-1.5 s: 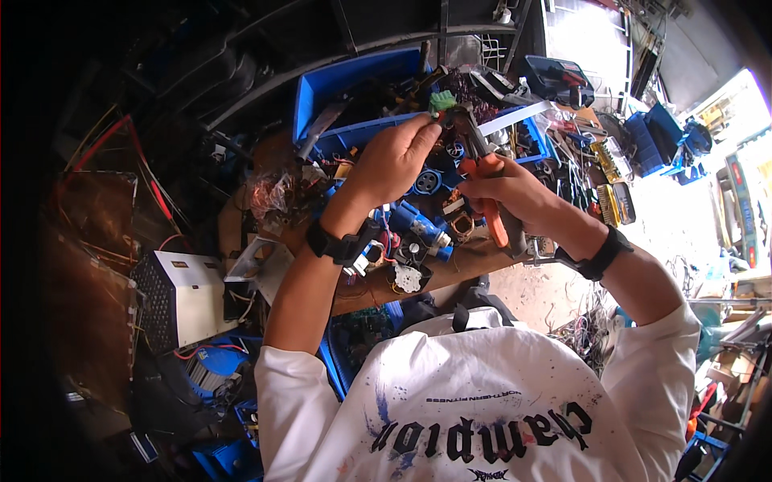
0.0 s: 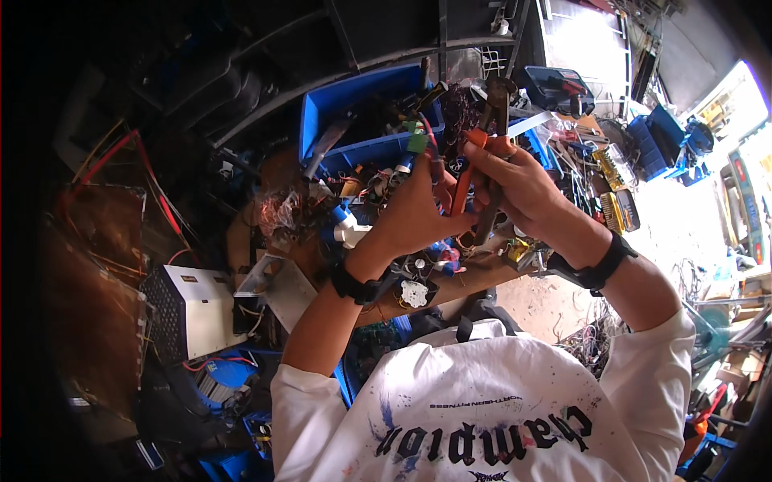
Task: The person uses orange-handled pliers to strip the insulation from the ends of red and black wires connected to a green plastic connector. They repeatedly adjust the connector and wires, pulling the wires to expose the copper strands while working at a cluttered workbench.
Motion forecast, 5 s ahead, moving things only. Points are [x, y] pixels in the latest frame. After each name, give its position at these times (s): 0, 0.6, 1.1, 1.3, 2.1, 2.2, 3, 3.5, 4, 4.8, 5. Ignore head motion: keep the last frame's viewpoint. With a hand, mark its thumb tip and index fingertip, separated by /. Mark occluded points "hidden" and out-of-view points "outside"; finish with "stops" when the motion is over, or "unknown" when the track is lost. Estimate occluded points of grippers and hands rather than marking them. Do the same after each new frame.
orange-handled pliers: [486, 154] [471, 142] [473, 137] [485, 131] [488, 120] [487, 121] [504, 170] [503, 178] [519, 160] [513, 171] [510, 178]
red and black wire bundle with green connector: [434, 154] [438, 157] [402, 152] [407, 147] [409, 135] [409, 138] [436, 148] [447, 149] [459, 152] stops
green plastic terminal connector: [417, 143] [420, 143] [382, 138] [387, 133] [386, 124] [387, 128] [422, 136] [433, 138] [451, 134] stops
left hand: [476, 215]/[446, 173] [470, 195]/[457, 156] [435, 187]/[421, 166] [442, 185]/[426, 166] [455, 168]/[431, 159] [450, 167]/[433, 157] [444, 148]/[428, 190] [448, 147]/[431, 188] [445, 153]/[457, 173] [454, 153]/[467, 174] [453, 152]/[470, 170]
right hand: [473, 146]/[470, 157] [454, 138]/[462, 155] [485, 147]/[460, 122] [508, 147]/[465, 116] [494, 165]/[452, 111] [496, 165]/[455, 112] [506, 199]/[480, 164] [502, 204]/[483, 180] [513, 194]/[493, 143] [505, 199]/[494, 148] [502, 208]/[489, 162]

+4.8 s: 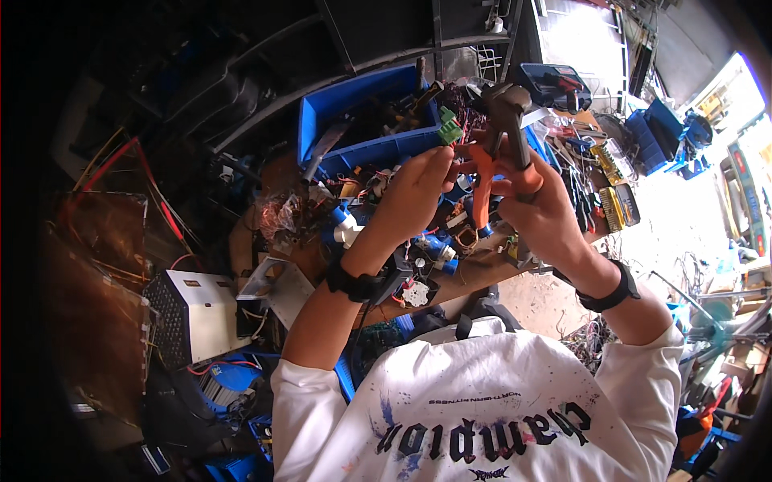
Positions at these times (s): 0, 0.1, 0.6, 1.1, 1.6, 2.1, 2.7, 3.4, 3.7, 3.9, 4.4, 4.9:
orange-handled pliers: [504, 166] [501, 174] [501, 166] [516, 171] [500, 203] [493, 199] [491, 191] [485, 179] [484, 181] [485, 180] [485, 176] [481, 174]
red and black wire bundle with green connector: [452, 157] [452, 156] [447, 150] [444, 147] [442, 153] [438, 159] [441, 163] [435, 161] [434, 167] [434, 166] [433, 161] [426, 156]
green plastic terminal connector: [450, 133] [448, 134] [442, 126] [435, 125] [436, 131] [438, 138] [437, 137] [432, 135] [435, 136] [435, 135] [433, 129] [433, 127]
left hand: [446, 151]/[461, 172] [446, 151]/[463, 168] [436, 138]/[465, 170] [442, 147]/[457, 172] [442, 158]/[446, 158] [438, 160]/[443, 153] [435, 155]/[443, 144] [434, 150]/[442, 138] [425, 149]/[443, 144] [429, 149]/[443, 140] [434, 148]/[433, 122] [443, 147]/[438, 131]
right hand: [497, 195]/[485, 145] [494, 203]/[480, 159] [503, 208]/[483, 145] [520, 204]/[504, 171] [500, 222]/[489, 212] [504, 226]/[491, 207] [502, 214]/[483, 188] [493, 204]/[479, 177] [492, 205]/[484, 185] [492, 205]/[484, 184] [493, 200]/[479, 169] [486, 200]/[475, 169]

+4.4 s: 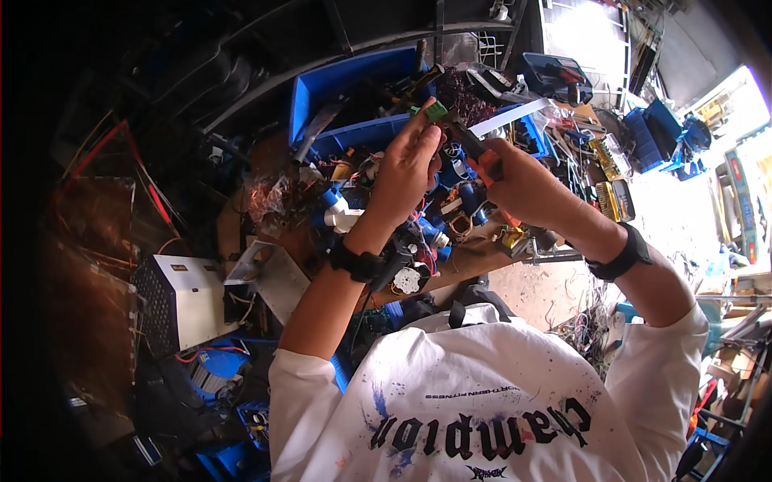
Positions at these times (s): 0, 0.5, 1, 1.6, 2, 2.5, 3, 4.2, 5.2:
red and black wire bundle with green connector: [434, 145] [427, 139] [423, 143] stops
left hand: [436, 131]/[436, 104] [446, 130]/[440, 113] [449, 131]/[435, 110] [451, 132]/[434, 106] [450, 130]/[434, 108] [449, 129]/[432, 108] [451, 130]/[434, 109] [451, 144]/[435, 110] [411, 104]/[433, 102]
right hand: [495, 188]/[481, 155] [488, 187]/[477, 155] [488, 192]/[476, 171] [481, 192]/[477, 165] [478, 188]/[474, 164] [471, 185]/[471, 166] [462, 182]/[466, 168] [463, 191]/[465, 185] [473, 183]/[472, 164]

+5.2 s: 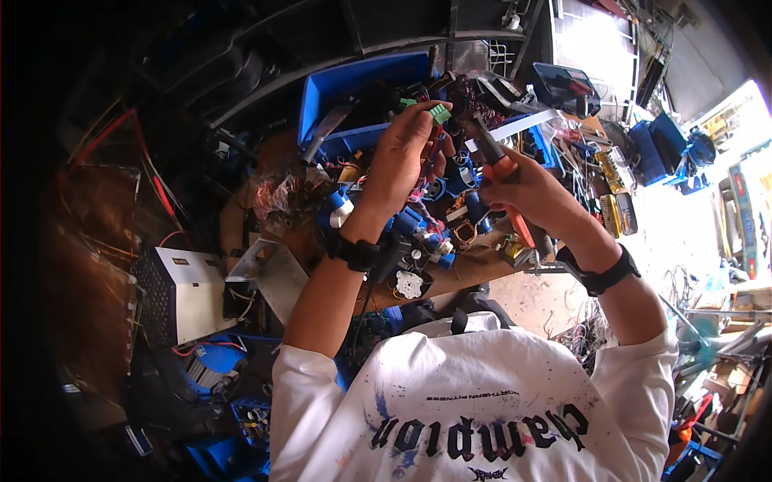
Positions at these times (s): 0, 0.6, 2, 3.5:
orange-handled pliers: [503, 172] [498, 174] [531, 146] [547, 129]
red and black wire bundle with green connector: [432, 151] [435, 145] [479, 158] [493, 151]
green plastic terminal connector: [439, 114] [441, 112] [499, 157] [513, 155]
left hand: [427, 112]/[449, 110] [425, 106]/[444, 105] [483, 176]/[477, 160] [482, 174]/[491, 161]
right hand: [484, 193]/[483, 174] [481, 194]/[474, 180] [508, 146]/[499, 126] [520, 146]/[517, 126]

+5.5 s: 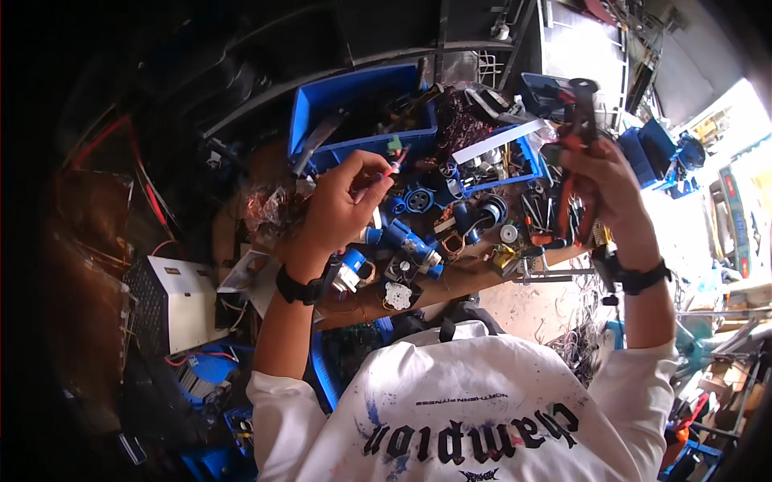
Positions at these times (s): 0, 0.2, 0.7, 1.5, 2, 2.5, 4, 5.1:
orange-handled pliers: [579, 154] [553, 174] [568, 190] [544, 186] [504, 220] [479, 218] [515, 218] [564, 217]
red and black wire bundle with green connector: [388, 172] [394, 169] [386, 186] [464, 189] [407, 188] [401, 201] [401, 201] [414, 177]
left hand: [389, 182]/[386, 172] [395, 176]/[393, 167] [386, 192]/[386, 184] [468, 201]/[465, 169] [413, 192]/[409, 175] [431, 211]/[439, 221] [488, 216]/[494, 241] [415, 181]/[410, 183]
right hand: [569, 146]/[573, 139] [537, 173]/[543, 171] [553, 190]/[559, 185] [530, 183]/[531, 168] [497, 219]/[497, 214] [475, 220]/[476, 210] [522, 244]/[506, 200] [568, 251]/[556, 207]

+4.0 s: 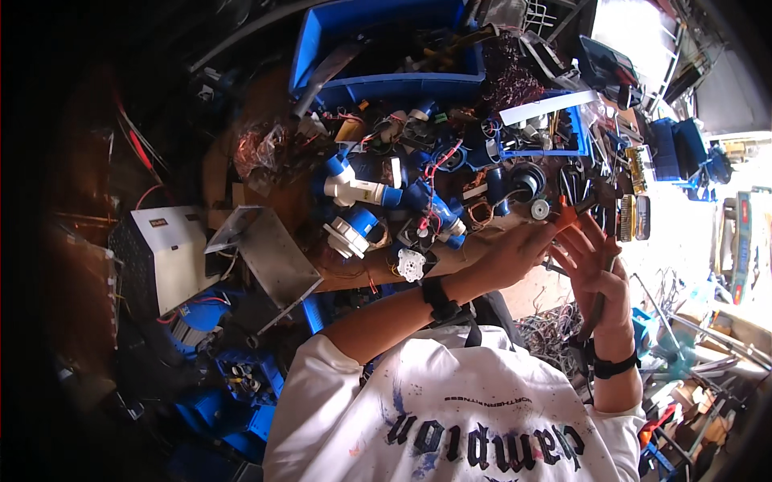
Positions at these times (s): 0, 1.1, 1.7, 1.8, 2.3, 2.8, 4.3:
orange-handled pliers: [585, 239] [631, 247] [595, 249] [591, 243] [580, 251] [576, 268] [569, 273]
red and black wire bundle with green connector: [435, 172] [447, 130] [392, 126] [384, 128] [407, 155] [482, 185] [506, 193]
left hand: [554, 225]/[551, 254] [448, 135]/[442, 137] [408, 132]/[436, 152] [400, 140]/[429, 157] [431, 191]/[458, 199] [489, 244]/[501, 255] [523, 195]/[532, 180]
right hand: [589, 279]/[578, 211] [625, 290]/[623, 229] [592, 293]/[586, 222] [587, 294]/[580, 218] [574, 304]/[565, 225] [565, 321]/[559, 241] [553, 321]/[544, 266]

